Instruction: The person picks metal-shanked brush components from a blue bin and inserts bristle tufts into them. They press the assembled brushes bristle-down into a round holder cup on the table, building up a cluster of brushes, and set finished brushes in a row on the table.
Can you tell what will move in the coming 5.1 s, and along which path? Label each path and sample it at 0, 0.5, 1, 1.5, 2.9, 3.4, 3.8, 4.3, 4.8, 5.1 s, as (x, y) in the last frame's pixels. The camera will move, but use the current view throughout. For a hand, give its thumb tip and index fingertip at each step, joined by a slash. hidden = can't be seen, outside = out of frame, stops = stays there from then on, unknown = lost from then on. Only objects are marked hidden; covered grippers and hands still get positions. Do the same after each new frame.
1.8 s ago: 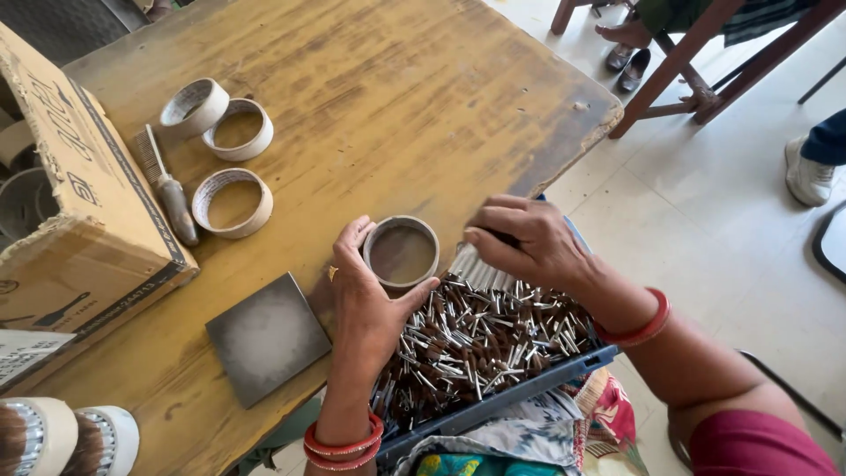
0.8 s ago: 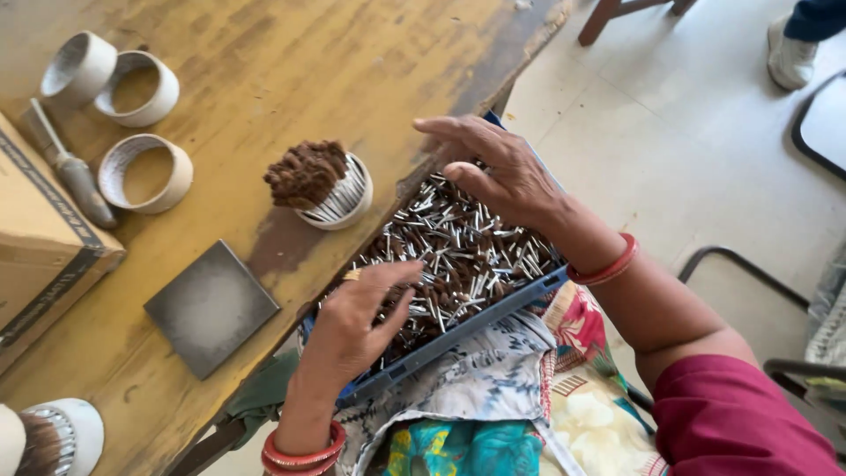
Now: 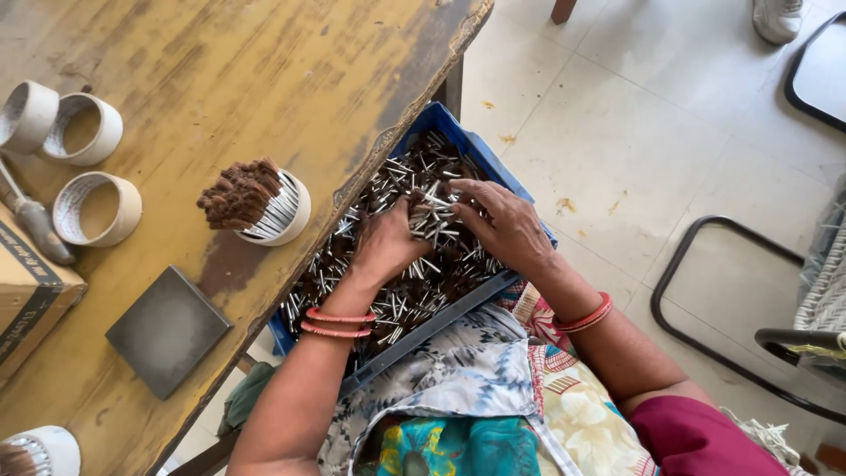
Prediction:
handful of brown-bristled metal-shank brushes: (426, 216) (371, 238) (374, 244) (367, 273) hidden (380, 242) (380, 255) (395, 235) (382, 247) (377, 245)
blue plastic bin of brush parts: (407, 249) (407, 249) (407, 249) (407, 249) (411, 260) (400, 265) stops
left hand: (426, 242)/(413, 201) (385, 248)/(394, 240) (399, 263)/(374, 219) (362, 238)/(381, 242) (437, 288)/(434, 260) (415, 255)/(393, 225) (386, 224)/(398, 223) (416, 239)/(415, 229) (404, 252)/(400, 229) (394, 233)/(396, 226)
right hand: (456, 210)/(454, 178) (382, 228)/(368, 218) (366, 275)/(355, 226) (364, 274)/(362, 258) (428, 355)/(432, 345) (393, 252)/(378, 228) (391, 264)/(387, 254) (423, 220)/(416, 208) (384, 286)/(365, 231) (399, 255)/(377, 246)

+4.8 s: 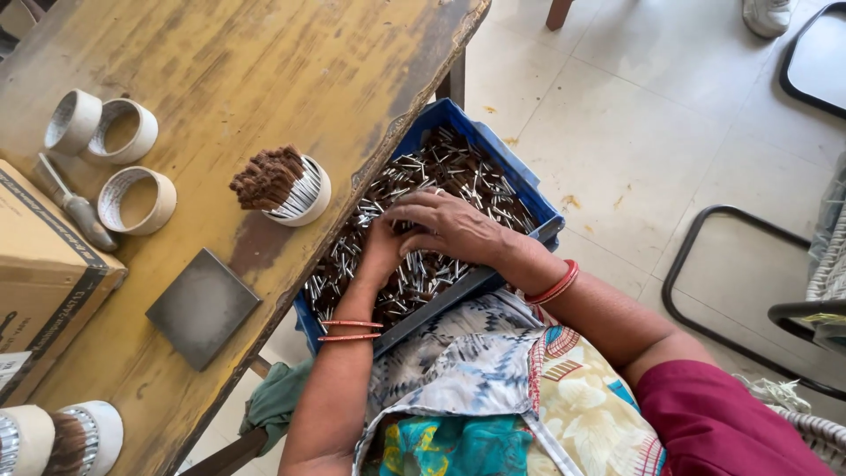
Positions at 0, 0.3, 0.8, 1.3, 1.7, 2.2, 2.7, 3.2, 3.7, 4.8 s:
handful of brown-bristled metal-shank brushes: (400, 227) (396, 223) (401, 226) (399, 231) (393, 213) (389, 217) (394, 223) (389, 215) (395, 235) (401, 246)
left hand: (422, 231)/(417, 210) (413, 210)/(414, 205) (400, 199)/(414, 209) (405, 201)/(419, 203) (418, 229)/(411, 209) (408, 216)/(408, 205) (408, 212)/(408, 202) (416, 224)/(412, 206) (392, 207)/(397, 194) (421, 231)/(427, 208)
right hand: (407, 257)/(388, 204) (420, 228)/(399, 217) (405, 264)/(378, 262) (402, 266)/(395, 238) (409, 238)/(390, 230) (400, 225)/(394, 212) (406, 219)/(395, 208) (407, 219)/(393, 198) (387, 255)/(369, 211) (390, 268)/(369, 206)

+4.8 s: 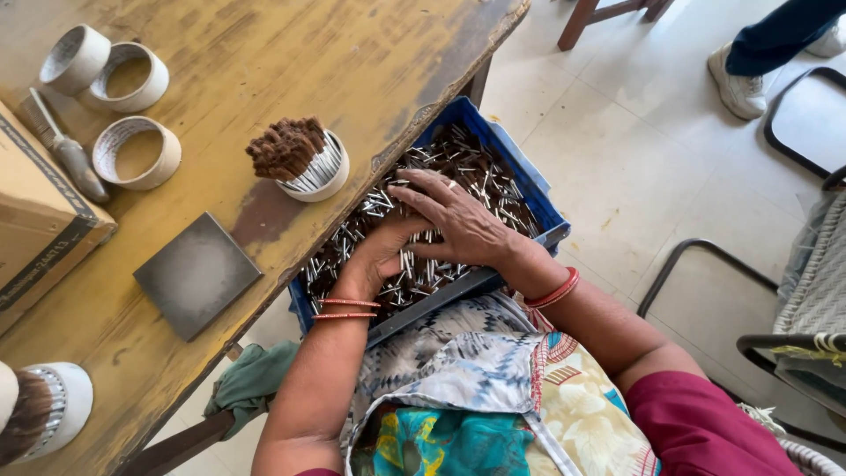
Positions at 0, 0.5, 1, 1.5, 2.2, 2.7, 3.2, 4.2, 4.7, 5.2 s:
handful of brown-bristled metal-shank brushes: (412, 235) (406, 212) (403, 220) (401, 216) (405, 202) (403, 211) (411, 214) (400, 210) (405, 204) (418, 208)
left hand: (435, 222)/(441, 200) (426, 220)/(421, 202) (408, 191)/(417, 187) (401, 191)/(411, 191) (428, 210)/(427, 192) (414, 199)/(421, 195) (418, 196)/(428, 190) (422, 219)/(423, 202) (426, 208)/(423, 192) (444, 221)/(436, 206)
right hand: (406, 254)/(393, 189) (426, 218)/(408, 193) (430, 220)/(415, 204) (430, 242)/(410, 231) (423, 213)/(427, 155) (424, 227)/(416, 212) (441, 206)/(433, 192) (430, 231)/(410, 223) (431, 220)/(418, 207) (429, 206)/(429, 191)

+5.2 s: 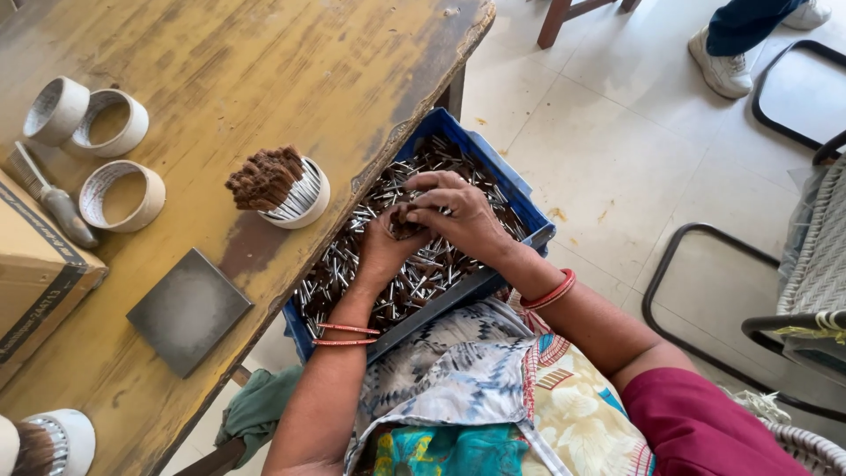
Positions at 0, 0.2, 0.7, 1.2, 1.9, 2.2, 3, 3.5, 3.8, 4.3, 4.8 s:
handful of brown-bristled metal-shank brushes: (403, 221) (401, 221) (393, 214) (393, 232) (383, 226) (385, 225) (398, 222) (404, 222) (398, 213) stops
left hand: (431, 232)/(423, 217) (418, 219)/(426, 205) (421, 223)/(414, 204) (407, 220)/(402, 197) (384, 206)/(388, 204) (394, 205)/(398, 199) (416, 228)/(414, 200) (422, 232)/(409, 195) (412, 230)/(384, 179) (407, 231)/(373, 185) (405, 234)/(387, 192)
right hand: (413, 218)/(412, 204) (433, 190)/(429, 193) (418, 216)/(411, 202) (395, 255)/(388, 212) (413, 260)/(389, 254) (400, 248)/(393, 225) (402, 263)/(387, 191) (414, 213)/(404, 199) (405, 242)/(397, 221) (407, 245)/(397, 231) (404, 246)/(396, 234)

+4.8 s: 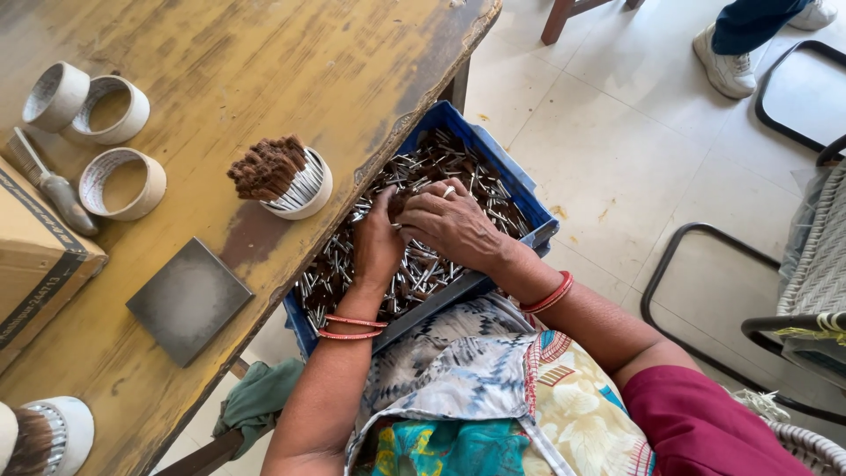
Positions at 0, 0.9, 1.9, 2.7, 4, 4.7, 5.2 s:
handful of brown-bristled metal-shank brushes: (400, 206) (396, 209) (395, 212) (409, 224) (417, 237) (384, 225) (378, 227)
left hand: (410, 226)/(392, 184) (411, 207)/(414, 195) (408, 205)/(412, 198) (431, 223)/(430, 196) (433, 256)/(408, 190) (403, 216)/(401, 207) unknown
right hand: (409, 238)/(401, 226) (423, 212)/(423, 200) (434, 186)/(437, 173) (406, 274)/(389, 179) (427, 224)/(422, 214) (434, 214)/(428, 202) (412, 274)/(393, 232)

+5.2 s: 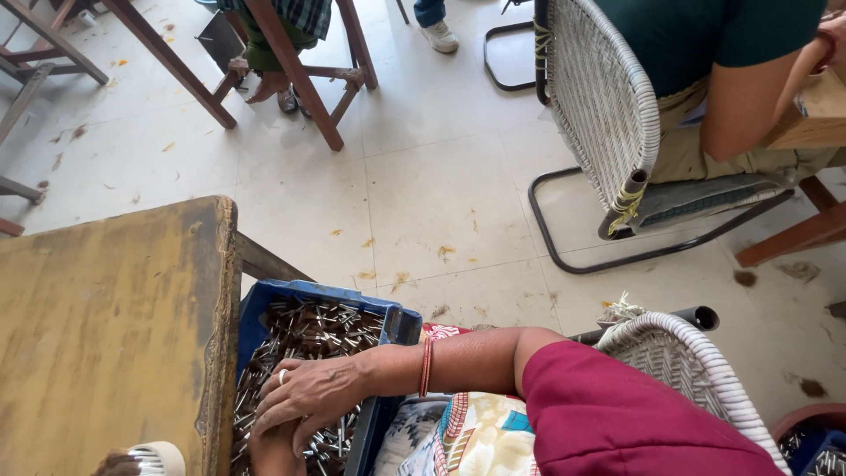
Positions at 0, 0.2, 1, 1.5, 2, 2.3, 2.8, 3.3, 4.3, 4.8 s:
handful of brown-bristled metal-shank brushes: (267, 419) (266, 422) (261, 431) (264, 421) (266, 421) (265, 424) (268, 422) (269, 420) (292, 412) (276, 397)
right hand: (301, 450)/(255, 433) (291, 434)/(262, 435) (279, 430)/(260, 423) (289, 431)/(270, 427) (296, 428)/(276, 430) (288, 407)/(265, 408) (275, 366)/(259, 363) (278, 384)/(260, 380) (296, 445)/(227, 421) (303, 410)/(240, 396)

